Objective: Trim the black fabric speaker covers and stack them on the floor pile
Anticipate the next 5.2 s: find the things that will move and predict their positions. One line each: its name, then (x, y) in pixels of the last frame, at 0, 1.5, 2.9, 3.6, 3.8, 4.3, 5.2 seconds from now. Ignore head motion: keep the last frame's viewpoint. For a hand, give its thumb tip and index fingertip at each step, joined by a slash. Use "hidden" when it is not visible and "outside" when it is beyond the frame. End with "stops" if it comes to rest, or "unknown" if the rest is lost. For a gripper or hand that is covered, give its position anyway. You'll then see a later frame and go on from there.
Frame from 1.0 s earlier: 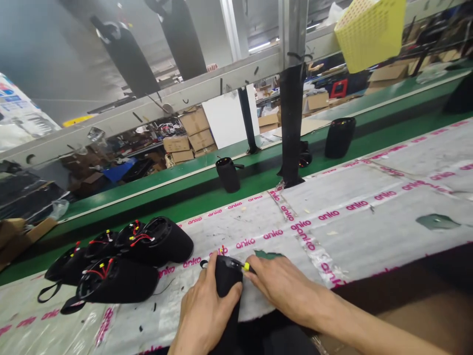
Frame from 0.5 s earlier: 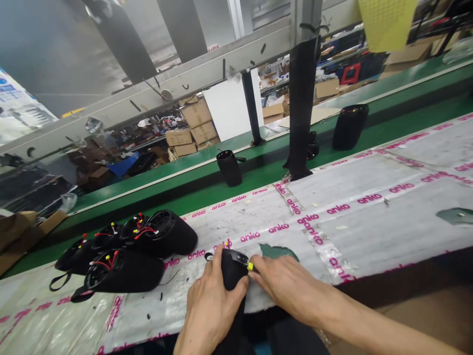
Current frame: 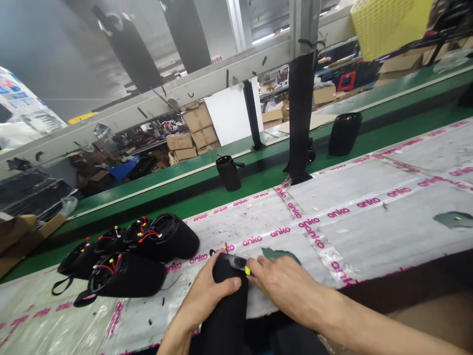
yellow and black utility knife: (248, 270) (226, 286) (245, 300) (228, 334) (231, 310) (218, 288) (225, 289)
black fabric-covered speaker: (228, 299) (214, 312) (223, 330) (211, 329) (203, 344) (200, 320) (208, 313)
left hand: (235, 275)/(224, 249) (217, 283)/(199, 273) (200, 293)/(196, 279) (205, 304)/(194, 285) (193, 299)/(187, 287) (209, 317)/(186, 279) (213, 315)/(197, 277)
right hand: (258, 274)/(255, 271) (250, 294)/(238, 292) (238, 316)/(241, 301) (224, 346)/(221, 330) (224, 321)/(223, 315) (216, 296)/(221, 295) (232, 299)/(234, 298)

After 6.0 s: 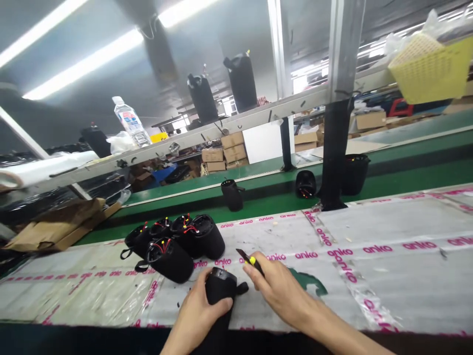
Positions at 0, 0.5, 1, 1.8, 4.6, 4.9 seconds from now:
yellow and black utility knife: (253, 261) (274, 283) (277, 289) (282, 292) (283, 229) (305, 260)
black fabric-covered speaker: (220, 301) (249, 297) (258, 302) (261, 301) (191, 260) (191, 260)
black fabric-covered speaker: (232, 195) (232, 195) (232, 195) (232, 195) (242, 255) (271, 277)
left hand: (226, 297)/(214, 269) (251, 306)/(239, 267) (259, 308)/(248, 270) (263, 311)/(253, 271) (263, 281)/(241, 252) (274, 291)/(264, 246)
right hand: (248, 268)/(252, 278) (273, 290)/(275, 291) (283, 299)/(283, 300) (293, 305)/(290, 302) (268, 239)/(276, 236) (299, 266)/(296, 256)

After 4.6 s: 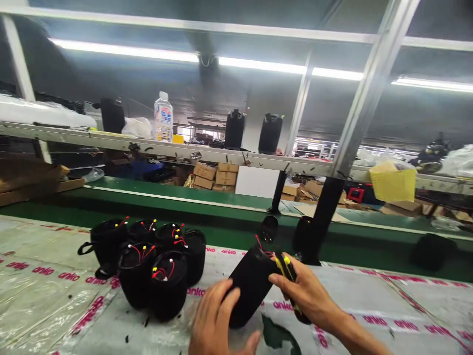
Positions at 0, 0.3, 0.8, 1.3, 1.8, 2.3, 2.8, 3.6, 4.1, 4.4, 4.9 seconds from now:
yellow and black utility knife: (285, 268) (295, 308) (287, 327) (287, 330) (281, 322) (291, 324) (286, 326) (282, 320) stops
black fabric-covered speaker: (250, 284) (259, 319) (261, 327) (263, 329) (261, 323) (262, 324) (260, 324) (258, 321) (255, 325) (255, 326) (246, 326)
left hand: (251, 323)/(237, 281) (254, 339)/(254, 282) (253, 339)/(256, 289) (255, 338)/(258, 291) (257, 335)/(255, 290) (257, 334)/(257, 290) (257, 336)/(257, 290) (257, 331)/(255, 288) (256, 333)/(255, 288) (252, 334)/(255, 289) (268, 324)/(255, 289)
right hand: (271, 275)/(274, 274) (290, 314)/(285, 302) (289, 338)/(290, 334) (290, 341)/(290, 338) (301, 353)/(287, 325) (291, 331)/(297, 335) (287, 333)/(292, 337) (296, 340)/(287, 322) (284, 330)/(289, 329) (289, 334)/(289, 329) (282, 328)/(288, 326)

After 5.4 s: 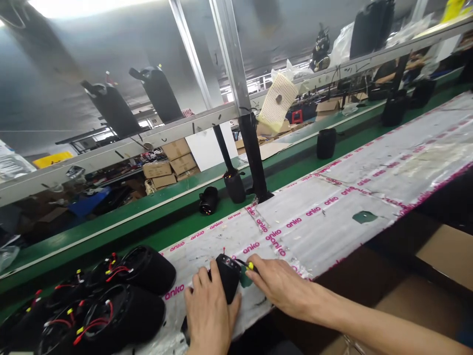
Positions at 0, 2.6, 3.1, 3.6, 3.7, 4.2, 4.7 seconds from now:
yellow and black utility knife: (251, 266) (194, 198) (209, 185) (235, 216) (240, 221) (242, 216) (251, 263)
black fabric-covered speaker: (224, 283) (176, 255) stops
black fabric-covered speaker: (208, 200) (196, 206) (209, 207) (229, 251) (225, 256) (222, 254) (226, 275)
right hand: (254, 275)/(253, 272) (196, 204)/(198, 199) (204, 199)/(219, 197) (228, 232)/(239, 229) (231, 230)/(239, 230) (235, 222)/(241, 228) (254, 270)/(253, 266)

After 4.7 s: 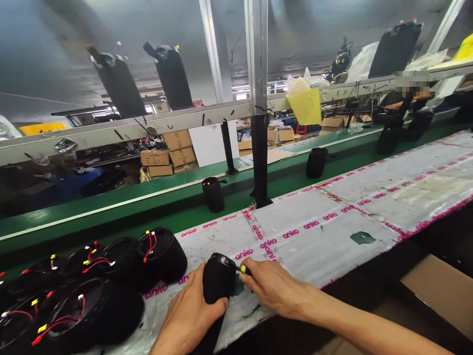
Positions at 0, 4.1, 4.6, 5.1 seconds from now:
yellow and black utility knife: (243, 269) (190, 191) (234, 224) (260, 234)
black fabric-covered speaker: (218, 282) (166, 272) stops
black fabric-covered speaker: (213, 194) (190, 199) (230, 259) (239, 269)
right hand: (246, 278)/(244, 273) (196, 200)/(193, 193) (239, 243)/(240, 232) (263, 251)/(261, 238)

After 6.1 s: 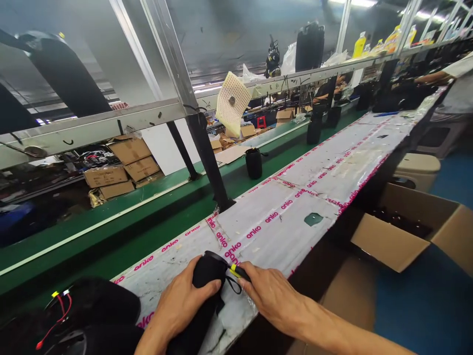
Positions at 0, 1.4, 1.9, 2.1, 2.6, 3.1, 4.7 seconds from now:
black fabric-covered speaker: (201, 298) (203, 300) (204, 301) (204, 301) (205, 302) (204, 302) (211, 302)
right hand: (246, 286)/(241, 270) (246, 273)/(245, 268) (240, 278)/(240, 275) (240, 277)/(241, 275) (239, 278)/(241, 275) (239, 278)/(242, 275) (242, 274)/(248, 271)

